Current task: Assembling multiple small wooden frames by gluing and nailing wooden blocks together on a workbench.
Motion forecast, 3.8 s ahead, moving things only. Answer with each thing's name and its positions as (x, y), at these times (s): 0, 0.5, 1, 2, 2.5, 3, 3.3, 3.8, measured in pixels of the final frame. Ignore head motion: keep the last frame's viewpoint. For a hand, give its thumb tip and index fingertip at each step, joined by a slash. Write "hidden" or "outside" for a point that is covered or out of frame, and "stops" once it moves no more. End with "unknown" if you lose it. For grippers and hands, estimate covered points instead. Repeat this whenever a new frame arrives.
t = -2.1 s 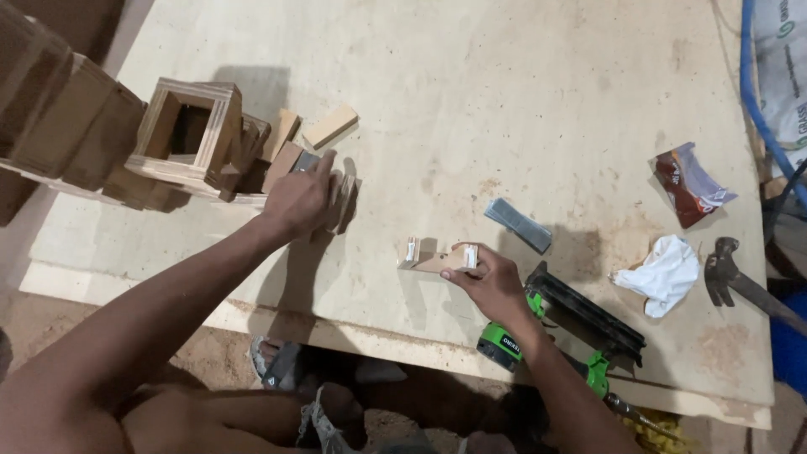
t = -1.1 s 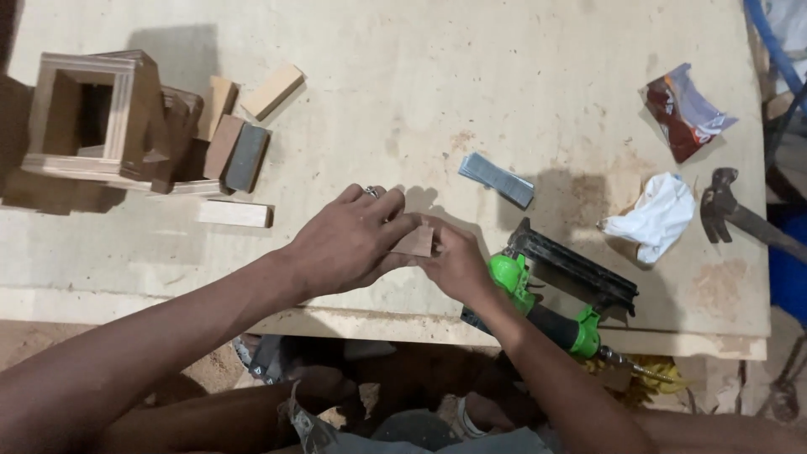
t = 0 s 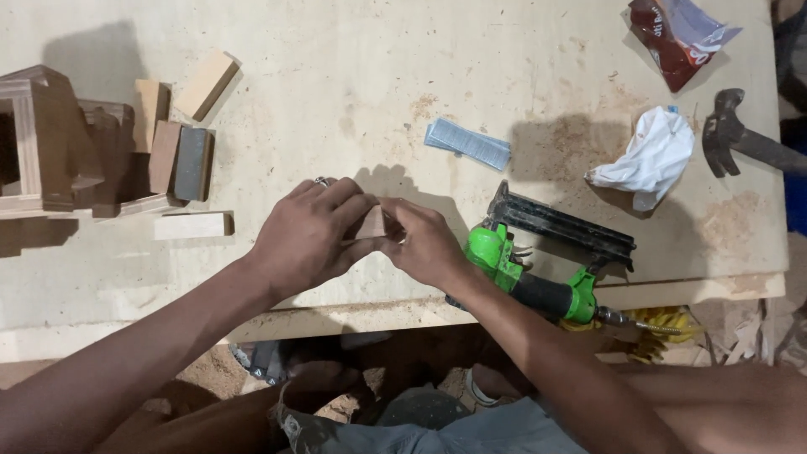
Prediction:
green and black nail gun: (536, 262) (536, 262) (536, 262) (556, 222) (448, 187) (454, 177) (439, 171) (512, 152)
left hand: (377, 247)/(375, 206) (373, 246)/(372, 210) (377, 244)/(373, 208) (397, 246)/(379, 216) (397, 244)/(379, 226) (396, 247)/(383, 226) (396, 243)/(386, 225) (395, 249)/(397, 187)
right hand: (374, 241)/(372, 207) (366, 246)/(368, 203) (377, 245)/(372, 204) (584, 279)/(585, 255) (486, 250)/(499, 240) (497, 241)/(499, 224) (479, 236)/(495, 233) (545, 229)/(529, 197)

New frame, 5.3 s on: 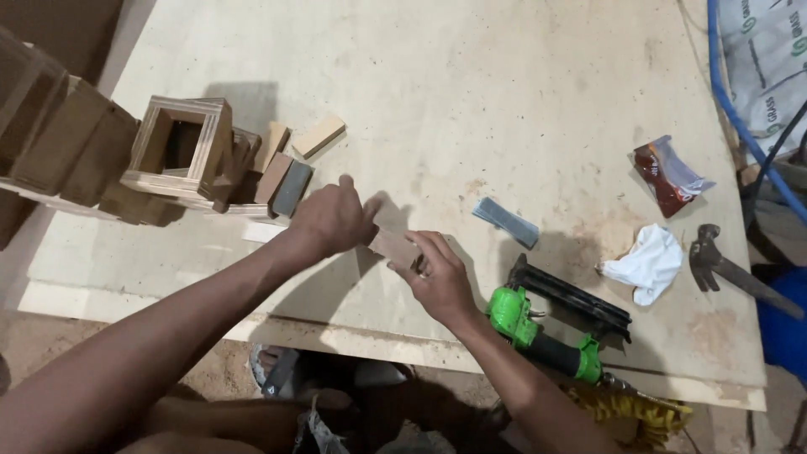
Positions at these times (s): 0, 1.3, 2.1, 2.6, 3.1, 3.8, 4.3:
green and black nail gun: (552, 325) (552, 325) (552, 325) (552, 325) (544, 319) (550, 273) (472, 218)
brown plywood block: (392, 245) (400, 241) (402, 243) stops
left hand: (381, 208)/(353, 197) (409, 259)/(414, 231) (407, 257)/(414, 230) (409, 259)/(406, 237) (410, 258)/(409, 236) (411, 263)/(412, 237) (418, 266)/(392, 251)
right hand: (397, 266)/(405, 232) (408, 251)/(407, 230) (408, 253)/(407, 232) (442, 279)/(446, 231) (532, 356)/(541, 292) (567, 314)/(558, 304) (477, 260)/(484, 250)

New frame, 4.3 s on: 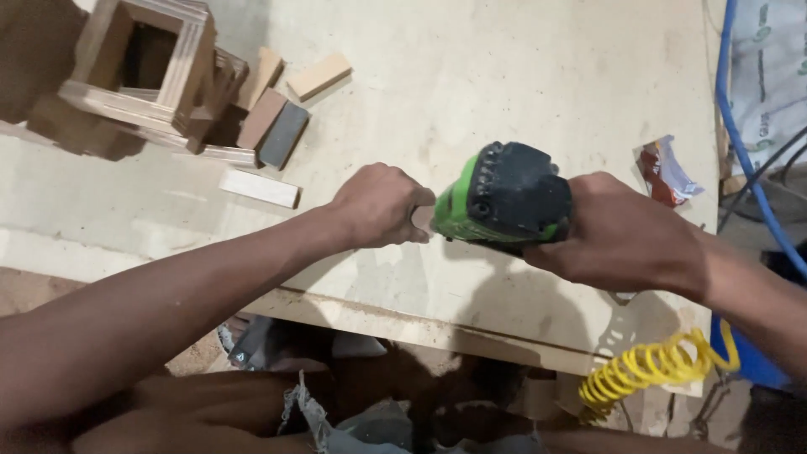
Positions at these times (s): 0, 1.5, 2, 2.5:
green and black nail gun: (504, 199) hidden (523, 259) hidden
small wooden frame: (421, 222) (396, 206) (370, 195) (444, 187)
left hand: (429, 242)/(404, 223) (437, 202)/(429, 177) (394, 162)/(366, 140) (464, 163)/(441, 154)

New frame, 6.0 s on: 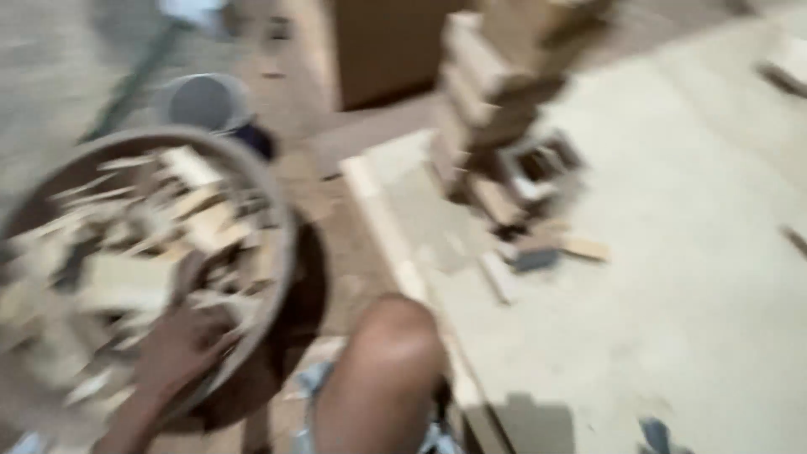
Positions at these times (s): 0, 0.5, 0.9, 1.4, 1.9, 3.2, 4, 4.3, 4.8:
tan wooden block: hidden hidden hidden (687, 346) (735, 446) outside (656, 417) (658, 412) (662, 422)
pale wooden block: (497, 277) (497, 277) (497, 277) (497, 277) (497, 277) (497, 277) (497, 277) (517, 271) (561, 257)

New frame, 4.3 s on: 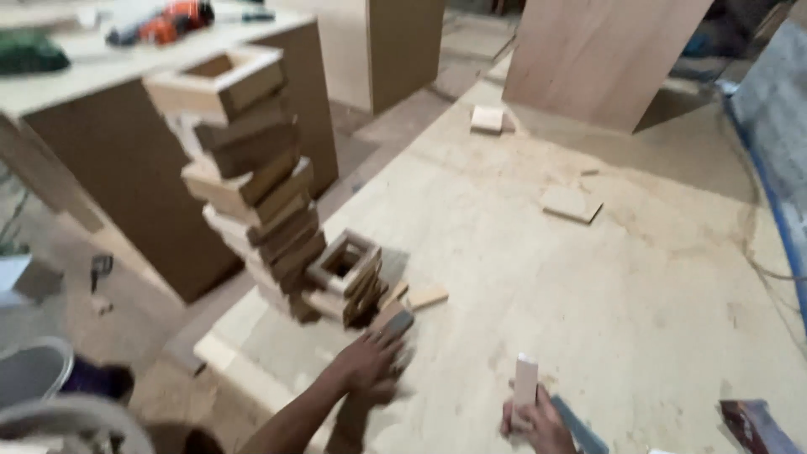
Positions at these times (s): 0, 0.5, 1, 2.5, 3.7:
tan wooden block: (525, 388) (533, 394) (532, 390) (502, 409) (493, 427)
pale wooden block: (377, 347) (387, 322) (404, 272) (459, 349) (487, 408)
left hand: (390, 381)/(407, 342) (382, 329)/(392, 312) (403, 263)/(413, 251) (473, 355)/(463, 345) (498, 433)/(495, 396)
right hand: (520, 405)/(515, 384) (524, 398)/(523, 386) (523, 399)/(530, 387) (496, 414)/(494, 398) (489, 434)/(485, 408)

